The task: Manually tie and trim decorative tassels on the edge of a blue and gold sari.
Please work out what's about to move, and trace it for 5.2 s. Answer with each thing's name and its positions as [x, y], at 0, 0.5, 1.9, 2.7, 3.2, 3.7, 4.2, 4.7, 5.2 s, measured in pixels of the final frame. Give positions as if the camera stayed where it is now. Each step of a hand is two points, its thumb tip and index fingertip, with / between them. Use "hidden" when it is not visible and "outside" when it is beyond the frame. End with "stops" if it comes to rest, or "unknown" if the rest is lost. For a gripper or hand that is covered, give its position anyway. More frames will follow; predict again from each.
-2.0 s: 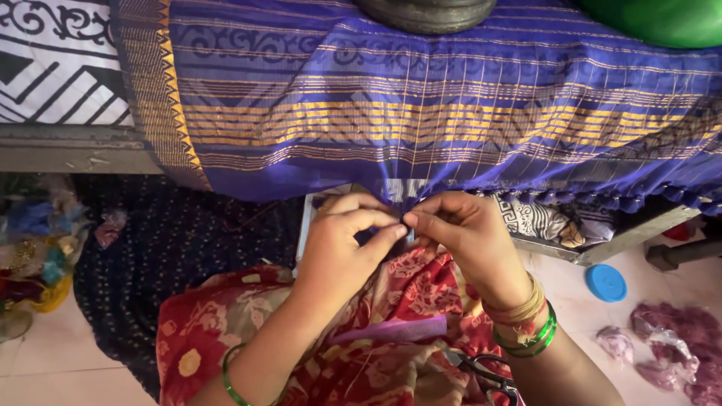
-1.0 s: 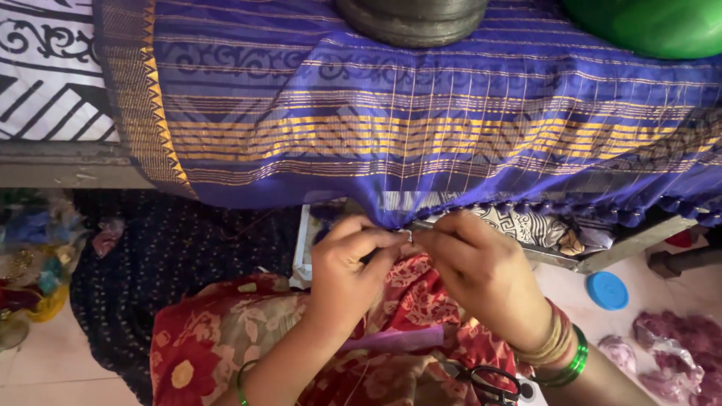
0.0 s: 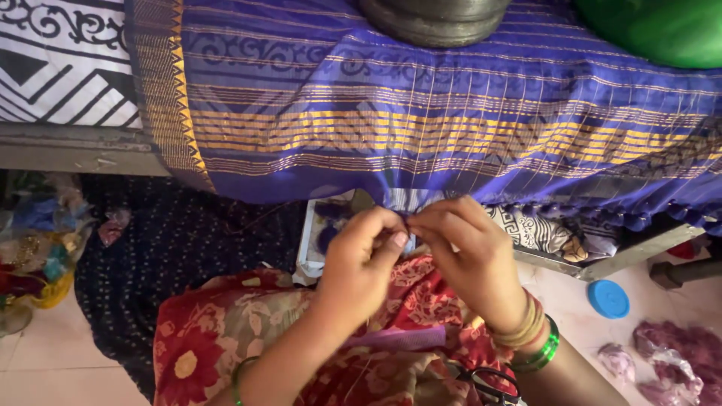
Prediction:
bundle of blue silk thread: [399, 235] [404, 258] [425, 250] [414, 243] [403, 239] [387, 237] [408, 241] [409, 240] [424, 249]
left hand: [405, 236]/[400, 232] [410, 241]/[409, 239] [414, 232]/[416, 224] [406, 227]/[402, 228] [427, 238]/[420, 231] [402, 235]/[399, 231] [420, 235]/[418, 231] [436, 250]/[432, 242] [426, 229]/[415, 226]
right hand: [425, 232]/[418, 217] [448, 234]/[451, 218] [455, 237]/[452, 224] [455, 237]/[445, 221] [446, 228]/[443, 215] [424, 241]/[412, 220] [433, 253]/[434, 226] [487, 224]/[488, 218] [466, 233]/[467, 228]

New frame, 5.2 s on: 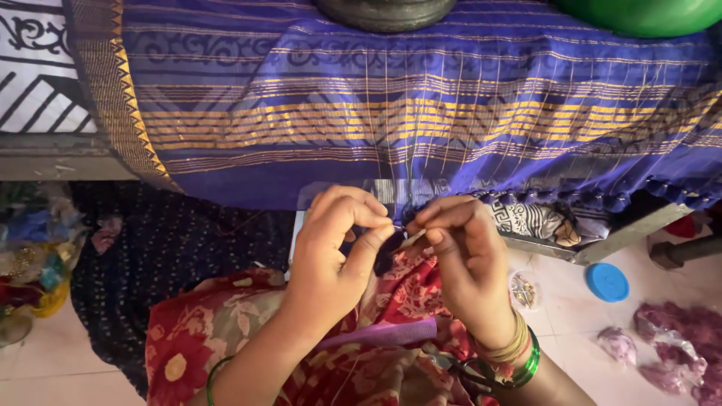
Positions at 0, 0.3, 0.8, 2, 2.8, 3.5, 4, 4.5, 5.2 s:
black-handled scissors: [453, 365] [453, 365] [453, 365] [492, 335] [494, 301] [473, 254] [468, 271] [431, 326] [431, 326]
bundle of blue silk thread: [388, 248] [388, 241] [373, 223] [373, 204] [370, 202] [372, 204] [347, 231] [360, 257] [367, 256]
left hand: [389, 228]/[377, 225] [370, 223]/[375, 220] [378, 242]/[373, 239] [365, 201]/[362, 202] [368, 188]/[368, 189] [376, 210]/[387, 213] [368, 218]/[376, 214] [343, 223]/[355, 224] [362, 239]/[361, 230]
right hand: [433, 228]/[433, 223] [423, 227]/[431, 228] [388, 248]/[389, 242] [501, 379]/[505, 371] [505, 338]/[509, 325] [503, 296]/[519, 248] [483, 302]/[514, 275] [407, 306]/[388, 286] [404, 213]/[408, 207]

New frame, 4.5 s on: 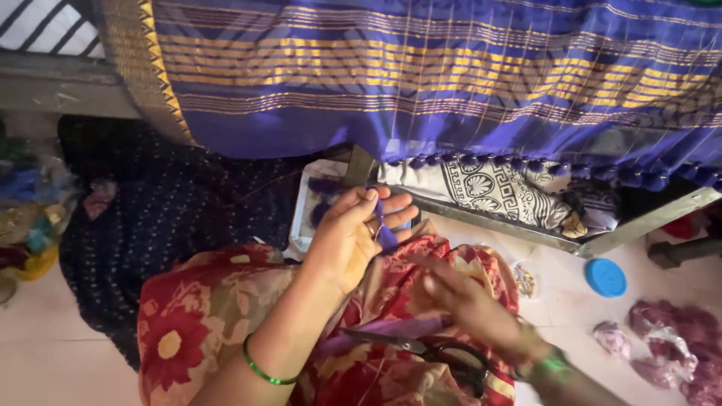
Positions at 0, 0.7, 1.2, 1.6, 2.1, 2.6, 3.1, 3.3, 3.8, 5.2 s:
bundle of blue silk thread: [385, 230] [382, 238] [400, 226] [398, 226] [395, 225] hidden hidden hidden hidden [405, 213]
left hand: [369, 193]/[381, 196] [378, 220]/[377, 212] [386, 240]/[378, 236] [412, 183]/[388, 208] [379, 167]/[375, 188] [391, 196]/[397, 204] [393, 193]/[398, 196] [391, 194]/[393, 199] [396, 192]/[409, 194] [398, 181]/[409, 203]
right hand: [426, 286]/[405, 267] [423, 196]/[428, 190] [463, 195]/[463, 190] [492, 224]/[491, 219] [428, 222]/[427, 216] [416, 211]/[411, 209] [413, 213]/[404, 206] [413, 213]/[408, 208] [419, 214]/[408, 208] [460, 144]/[466, 147]

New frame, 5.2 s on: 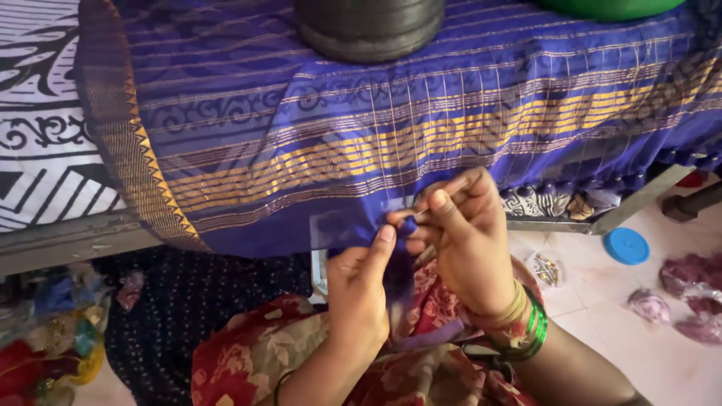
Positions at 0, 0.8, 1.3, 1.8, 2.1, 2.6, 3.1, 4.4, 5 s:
pink plastic comb: [431, 335] [431, 335] [431, 335] [431, 335] [431, 335] [431, 335] [431, 335] hidden [418, 328]
bundle of blue silk thread: [402, 265] [429, 215] [384, 243] [378, 250] [390, 259] [408, 245] [390, 253] [374, 250] [368, 247]
left hand: [389, 231]/[404, 249] [391, 246]/[396, 239] [381, 241]/[396, 242] [360, 233]/[364, 223] [388, 209]/[396, 223] [389, 226]/[394, 218] [385, 230]/[395, 227] [389, 210]/[391, 222] [381, 208]/[384, 226]
right hand: [439, 188]/[445, 188] [534, 155]/[543, 143] [434, 292]/[402, 272] [396, 233]/[386, 239] [408, 244]/[381, 258] [416, 272]/[400, 265] [388, 287]/[397, 277] [424, 337]/[410, 325] [437, 327]/[427, 311]

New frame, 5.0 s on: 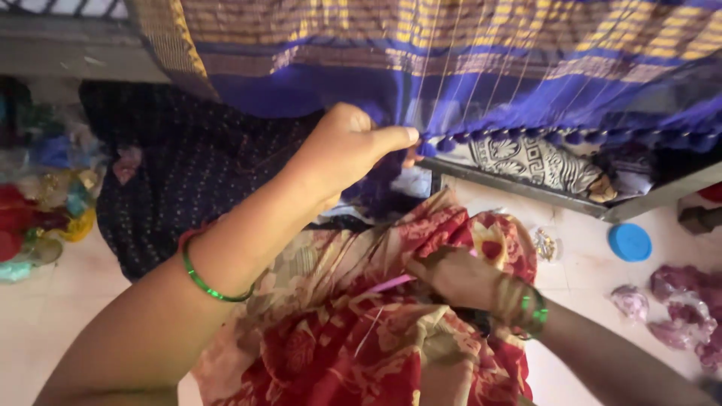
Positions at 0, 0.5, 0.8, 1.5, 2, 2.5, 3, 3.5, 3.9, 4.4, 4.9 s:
pink plastic comb: [408, 277] [500, 211] [498, 194] [488, 183] [383, 289] [401, 284] stops
bundle of blue silk thread: [386, 175] [394, 177] [392, 170] [396, 174] [394, 178] [402, 184] [402, 186] [397, 190] [405, 188] [413, 182] [415, 185]
left hand: [411, 136]/[407, 158] [409, 135]/[413, 157] [406, 134]/[409, 158] [405, 143]/[404, 164] [394, 165]/[405, 175] [395, 189]/[406, 196] [404, 172]/[398, 169] [397, 173]/[403, 181] [399, 175]/[399, 177] [405, 168]/[397, 168] [418, 171]/[424, 182]
right hand: [425, 284]/[418, 268] [499, 205]/[471, 206] [497, 195]/[476, 189] [497, 201]/[472, 174] [409, 303]/[395, 288] [411, 156]/[400, 166] [411, 173]/[403, 166] [407, 180]/[390, 190] [569, 163]/[559, 158] [721, 84]/outside [431, 215]/[424, 187]

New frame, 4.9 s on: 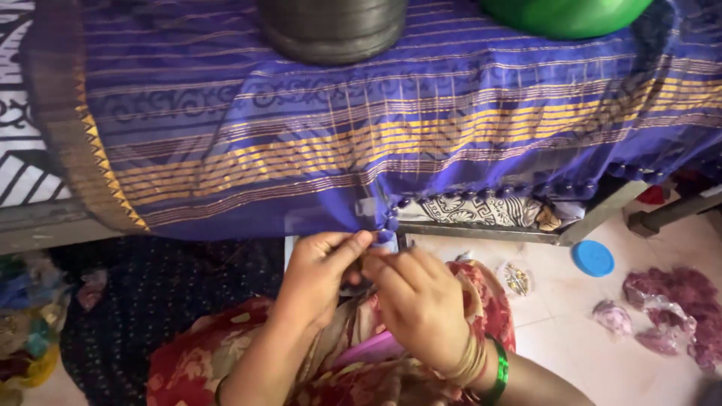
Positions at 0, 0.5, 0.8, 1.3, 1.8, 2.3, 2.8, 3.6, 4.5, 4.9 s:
bundle of blue silk thread: [367, 250] [352, 241] [362, 250] [361, 250] [353, 248] [336, 259] [340, 230] [336, 237] [306, 249] [336, 233]
left hand: [367, 237]/[375, 245] [340, 229]/[347, 231] [357, 236]/[367, 243] [352, 234]/[365, 238] [348, 234]/[361, 237] [353, 238]/[354, 241] [341, 231]/[348, 232] [343, 239]/[343, 232] [316, 235]/[310, 230] [339, 245]/[340, 238]
right hand: [381, 282]/[367, 259] [620, 275]/[617, 267] [371, 296]/[350, 264] [367, 297]/[363, 260] [375, 275]/[368, 271] [359, 241]/[347, 235] [325, 222]/[298, 217] [315, 215]/[302, 197] [315, 223]/[298, 216] [335, 247]/[327, 224]

